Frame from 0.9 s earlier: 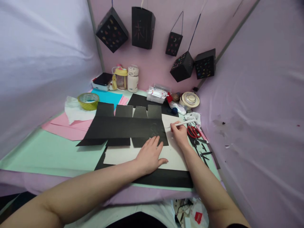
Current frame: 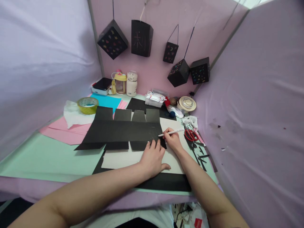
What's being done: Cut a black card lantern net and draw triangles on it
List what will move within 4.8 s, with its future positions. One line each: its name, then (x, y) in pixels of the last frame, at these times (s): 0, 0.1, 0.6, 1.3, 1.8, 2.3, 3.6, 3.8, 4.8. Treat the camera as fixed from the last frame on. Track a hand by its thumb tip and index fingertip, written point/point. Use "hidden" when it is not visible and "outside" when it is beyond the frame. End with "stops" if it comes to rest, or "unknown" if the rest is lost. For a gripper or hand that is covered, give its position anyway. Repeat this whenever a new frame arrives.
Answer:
white pen: (171, 132) (171, 133) (174, 132) (172, 132) (172, 132) (171, 133) (181, 130) (180, 129) (173, 131)
right hand: (165, 133)/(164, 136) (165, 133)/(164, 136) (167, 133)/(166, 136) (166, 133)/(165, 136) (166, 133)/(166, 136) (166, 134)/(165, 136) (172, 130)/(170, 131) (170, 129)/(170, 131) (167, 134)/(167, 135)

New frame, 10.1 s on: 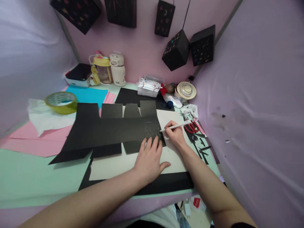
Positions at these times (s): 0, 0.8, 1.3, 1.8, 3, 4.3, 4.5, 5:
pink craft knife: (201, 128) (201, 128) (201, 128) (201, 128) (201, 128) hidden hidden (187, 118)
left hand: (170, 162)/(161, 142) (170, 160)/(161, 142) (170, 160)/(161, 142) (169, 161)/(161, 142) (155, 151)/(148, 136) unknown
right hand: (166, 129)/(166, 130) (164, 129)/(164, 131) (165, 128)/(165, 130) (166, 127)/(166, 130) (179, 123)/(175, 114) (197, 125)/(194, 123) (198, 125)/(194, 124) (189, 115)/(186, 111)

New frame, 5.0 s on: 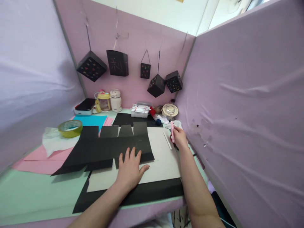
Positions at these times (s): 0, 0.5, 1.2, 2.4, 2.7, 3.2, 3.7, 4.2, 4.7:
pink craft knife: (172, 131) (134, 134) (135, 142) (132, 143) (132, 143) (132, 143) (131, 144) (131, 142) (131, 149)
left hand: (146, 164)/(140, 152) (136, 146)/(134, 145) (136, 147)/(136, 155) (132, 147)/(134, 155) (132, 147)/(134, 156) (132, 148)/(134, 156) (132, 148)/(133, 156) (130, 145)/(135, 154) (129, 145)/(139, 156)
right hand: (172, 128)/(170, 126) (133, 134)/(136, 130) (135, 134)/(132, 140) (129, 146)/(127, 140) (129, 146)/(127, 140) (129, 148)/(127, 141) (128, 150)/(127, 141) (131, 139)/(128, 135) (129, 147)/(126, 141)

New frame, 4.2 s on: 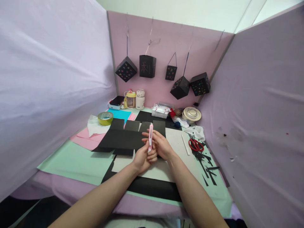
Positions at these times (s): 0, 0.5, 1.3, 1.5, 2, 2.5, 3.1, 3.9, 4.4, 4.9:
pink craft knife: (151, 137) (150, 143) (179, 130) (176, 129) (175, 127) (176, 132) (175, 134) stops
left hand: (150, 139)/(153, 148) (149, 139)/(157, 151) (172, 177)/(175, 179) (177, 172)/(169, 166) (174, 154)/(162, 146) (164, 158)/(168, 146) stops
right hand: (152, 135)/(149, 130) (148, 141)/(147, 135) (174, 124)/(175, 126) (172, 125)/(174, 127) (170, 127)/(172, 127) (169, 130)/(170, 132) (168, 133)/(169, 136) stops

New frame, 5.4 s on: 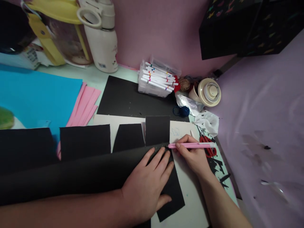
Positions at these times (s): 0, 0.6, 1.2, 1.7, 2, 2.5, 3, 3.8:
right hand: (176, 143)/(178, 147) (176, 142)/(179, 146) (177, 140)/(180, 146) (178, 141)/(181, 146) (177, 142)/(180, 146) (176, 143)/(178, 147) (175, 142)/(179, 147) (181, 138)/(183, 143)

